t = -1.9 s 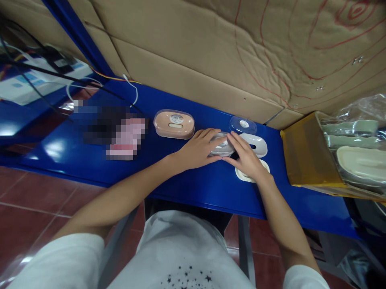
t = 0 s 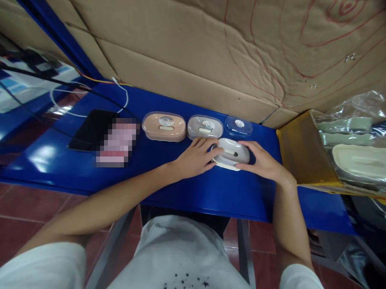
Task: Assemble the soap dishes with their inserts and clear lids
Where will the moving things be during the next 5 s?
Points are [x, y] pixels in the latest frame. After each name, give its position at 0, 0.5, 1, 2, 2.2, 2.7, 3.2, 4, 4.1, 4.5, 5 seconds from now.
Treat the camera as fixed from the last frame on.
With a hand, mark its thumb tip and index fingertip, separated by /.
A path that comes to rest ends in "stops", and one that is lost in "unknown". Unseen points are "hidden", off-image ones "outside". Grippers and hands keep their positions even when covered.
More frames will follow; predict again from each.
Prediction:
white slotted soap dish insert: [232, 152] [227, 154] [224, 151] [222, 152] [222, 152] [221, 152] [230, 149] [245, 140] stops
white slotted soap dish insert: [205, 129] [205, 129] [205, 129] [205, 129] [205, 129] [205, 129] [205, 129] [210, 139] [209, 148] [209, 154] [207, 153]
clear lid with sticker: [239, 125] [239, 125] [239, 125] [242, 138] [223, 147] [222, 148] [230, 146] [245, 136] stops
clear lid with sticker: [206, 125] [206, 125] [206, 125] [206, 125] [206, 125] [206, 125] [206, 125] [210, 134] [210, 143] [210, 118] [211, 119]
left hand: [214, 161]/[222, 152] [212, 161]/[221, 152] [212, 159]/[218, 150] [212, 160]/[218, 138] [213, 161]/[219, 134] [215, 162]/[221, 138] [214, 154]/[220, 138] [201, 146]/[207, 130] [201, 156]/[207, 138] [205, 130]/[205, 114] [210, 133]/[211, 121]
right hand: [235, 166]/[236, 143] [229, 167]/[231, 143] [238, 144]/[239, 130] [242, 150]/[246, 134] [231, 162]/[231, 143] [225, 164]/[223, 144] [233, 160]/[232, 141] [223, 158]/[219, 141] [218, 165]/[216, 144] [217, 165]/[212, 151] [215, 165]/[209, 157]

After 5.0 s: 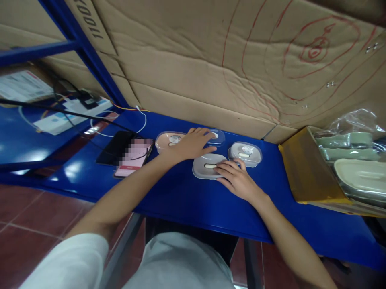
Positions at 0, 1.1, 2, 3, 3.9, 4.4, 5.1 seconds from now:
white slotted soap dish insert: [245, 154] [245, 154] [244, 159] [241, 166] [242, 165] [247, 154] [241, 155]
white slotted soap dish insert: [209, 166] [213, 154] [210, 149] stops
clear lid with sticker: [245, 151] [245, 151] [244, 156] [237, 141] stops
left hand: [213, 148]/[214, 138] [211, 167]/[216, 152] [207, 159]/[211, 151] [206, 159]/[210, 153] [222, 182]/[226, 172] [225, 192]/[233, 178] [229, 205]/[232, 194]
right hand: [218, 179]/[212, 171] [213, 185]/[208, 182] [241, 168]/[244, 153] [240, 157]/[239, 150] [238, 176]/[237, 163] [243, 163]/[245, 150] [236, 166]/[235, 155]

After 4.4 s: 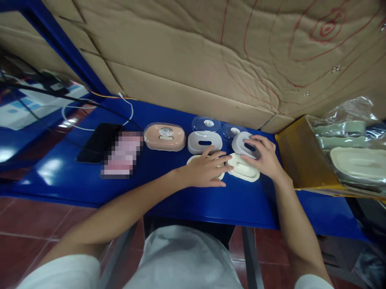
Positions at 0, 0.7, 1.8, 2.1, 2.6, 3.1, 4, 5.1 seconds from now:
white slotted soap dish insert: [247, 145] [240, 147] [248, 156] stops
peach slotted soap dish insert: [165, 137] [165, 137] [168, 138] [169, 142] [167, 144] [169, 144] [170, 144] [173, 139]
clear lid with sticker: [165, 132] [165, 132] [167, 133] [169, 135] [173, 118] stops
cream soap dish base: [243, 168] [243, 174] [242, 181] stops
left hand: [224, 185]/[232, 170] [229, 197]/[232, 186] [169, 149]/[168, 127] [172, 152]/[170, 132] [175, 129]/[173, 113] [176, 140]/[173, 131] [174, 152]/[173, 144] [175, 150]/[176, 136]
right hand: [242, 155]/[244, 141] [235, 158]/[234, 147] [234, 160]/[229, 153] stops

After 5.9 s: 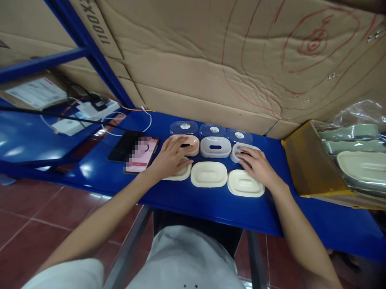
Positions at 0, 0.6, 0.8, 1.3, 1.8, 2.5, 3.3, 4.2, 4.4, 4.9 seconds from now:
white slotted soap dish insert: [245, 153] [245, 153] [245, 153] [245, 153] [245, 153] [245, 153] [245, 153] [241, 175] [240, 176] [242, 179]
cream soap dish base: [245, 184] [245, 184] [245, 184] [245, 184] [246, 180] [245, 179] [232, 183] stops
left hand: [192, 160]/[194, 149] [204, 164]/[209, 147] [210, 169]/[219, 149] [214, 171]/[218, 157] [214, 172]/[215, 160] [212, 175]/[215, 158] [212, 171]/[216, 157] stops
right hand: [241, 161]/[235, 156] [236, 168]/[233, 156] [231, 174]/[228, 157] [235, 167]/[234, 158] [245, 187]/[241, 169] [241, 178]/[236, 166] [251, 165]/[256, 146] [251, 193]/[255, 167] [250, 194]/[255, 168] [250, 196]/[257, 170]

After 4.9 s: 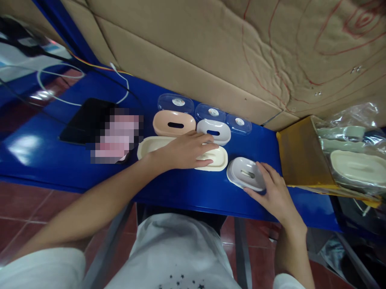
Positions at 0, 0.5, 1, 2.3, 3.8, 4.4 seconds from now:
white slotted soap dish insert: [247, 174] [244, 177] [243, 170] [249, 157] stops
clear lid with sticker: [239, 124] [239, 124] [239, 124] [239, 124] [254, 153] [253, 154]
left hand: [210, 159]/[216, 149] [210, 158]/[215, 148] [209, 157]/[215, 148] [206, 149]/[212, 140] stops
right hand: [246, 187]/[256, 162] [241, 190]/[253, 167] [242, 186]/[242, 167] [228, 145]/[228, 126] [252, 166]/[257, 146] [250, 166]/[253, 146]

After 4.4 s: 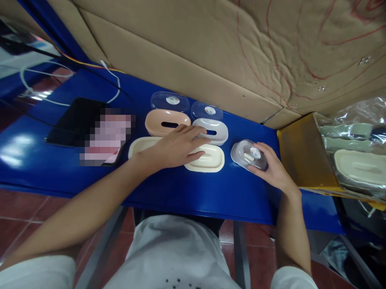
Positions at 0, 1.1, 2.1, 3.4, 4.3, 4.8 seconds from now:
white slotted soap dish insert: [210, 132] [221, 132] [207, 143] stops
clear lid with sticker: [207, 112] [207, 112] [207, 112] [217, 116] [208, 142] [209, 142]
left hand: [202, 151]/[209, 142] [196, 162]/[214, 142] [198, 152]/[204, 142] [198, 155]/[205, 142] [200, 153]/[210, 131] [199, 152]/[208, 132]
right hand: [249, 167]/[253, 145] [220, 145]/[222, 122] [214, 158]/[209, 135] [217, 129]/[214, 110] [213, 157]/[203, 132] [213, 157]/[202, 131]

